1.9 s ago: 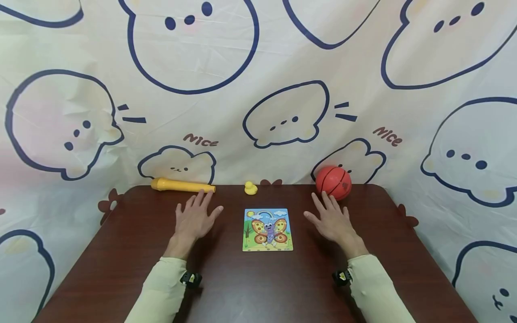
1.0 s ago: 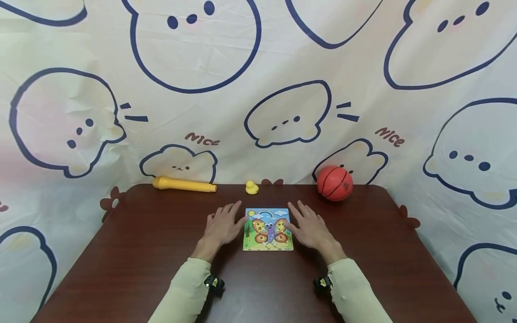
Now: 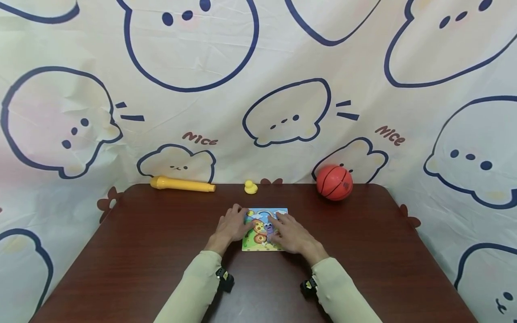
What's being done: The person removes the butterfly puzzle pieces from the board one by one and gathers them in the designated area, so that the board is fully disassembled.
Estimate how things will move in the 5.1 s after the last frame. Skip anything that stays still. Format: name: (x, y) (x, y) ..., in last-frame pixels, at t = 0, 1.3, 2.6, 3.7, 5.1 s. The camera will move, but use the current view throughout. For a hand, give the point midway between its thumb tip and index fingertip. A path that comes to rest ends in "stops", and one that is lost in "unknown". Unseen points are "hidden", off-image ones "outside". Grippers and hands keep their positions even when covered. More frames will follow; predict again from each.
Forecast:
puzzle corner piece with yellow sun: (252, 216) (252, 213) (216, 211) (194, 214) (194, 216)
left hand: (246, 216) (249, 214) (209, 207) (187, 211) (240, 212)

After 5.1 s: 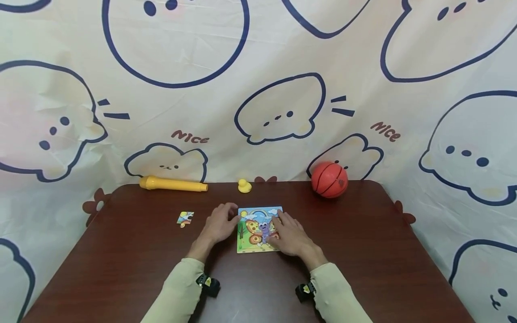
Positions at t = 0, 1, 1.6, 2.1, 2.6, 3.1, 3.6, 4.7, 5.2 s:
blue puzzle piece with butterfly antenna: (259, 214) (259, 214) (259, 214) (260, 213) (260, 212) (249, 212) (232, 212) (209, 215) (210, 215)
left hand: (233, 212) (250, 219) (252, 217) (252, 216) (251, 210) (239, 208) (223, 209) (198, 212) (199, 209)

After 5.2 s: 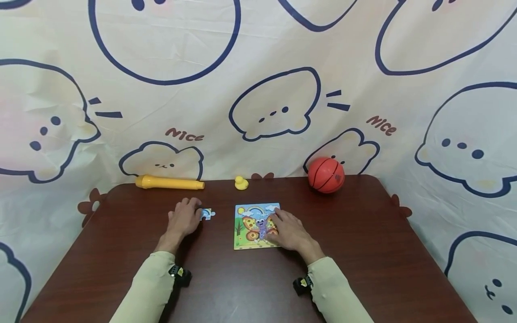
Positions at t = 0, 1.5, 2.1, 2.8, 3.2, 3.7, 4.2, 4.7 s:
puzzle corner piece with white cloud: (271, 209) (271, 209) (271, 209) (271, 209) (272, 209) (268, 208) (255, 208) (235, 207)
left hand: (196, 207) (251, 213) (262, 216) (263, 215) (263, 214) (261, 210) (249, 208) (227, 208)

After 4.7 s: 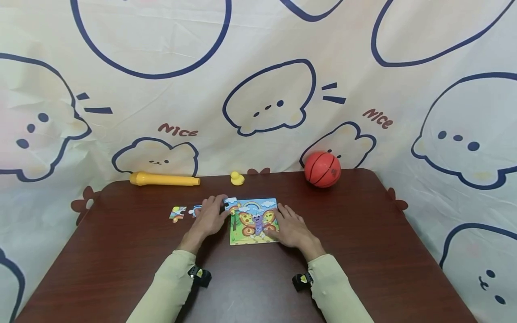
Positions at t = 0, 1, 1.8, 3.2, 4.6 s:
puzzle corner piece with white cloud: (231, 204) (222, 209) stops
left hand: (223, 204) (214, 206) (230, 215) (234, 221) (221, 215)

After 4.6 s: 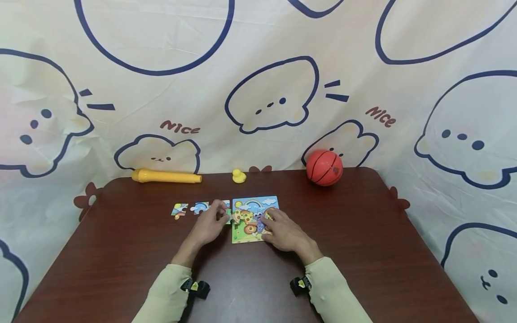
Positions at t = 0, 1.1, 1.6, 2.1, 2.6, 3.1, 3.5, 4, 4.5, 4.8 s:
green and yellow puzzle piece with tree and wing: (235, 217) (195, 221) (179, 226) (176, 227) stops
left hand: (223, 212) (183, 217) (166, 221) (161, 222) (192, 214) (227, 216) (242, 218) (249, 217) stops

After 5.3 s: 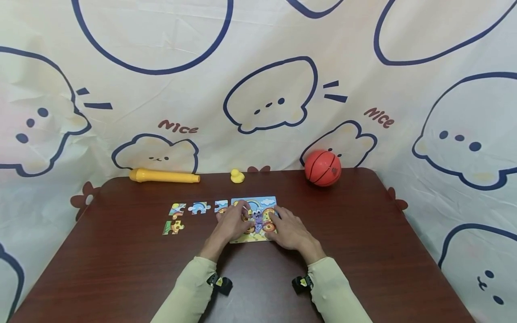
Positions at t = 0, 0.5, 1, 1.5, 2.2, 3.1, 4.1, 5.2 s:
purple puzzle piece with butterfly body: (255, 219) (255, 218) (244, 219) (223, 222) (203, 226) (200, 223) (198, 226) (198, 226)
left hand: (247, 216) (246, 216) (233, 219) (214, 221) (194, 225) (202, 220) (248, 221) (258, 217)

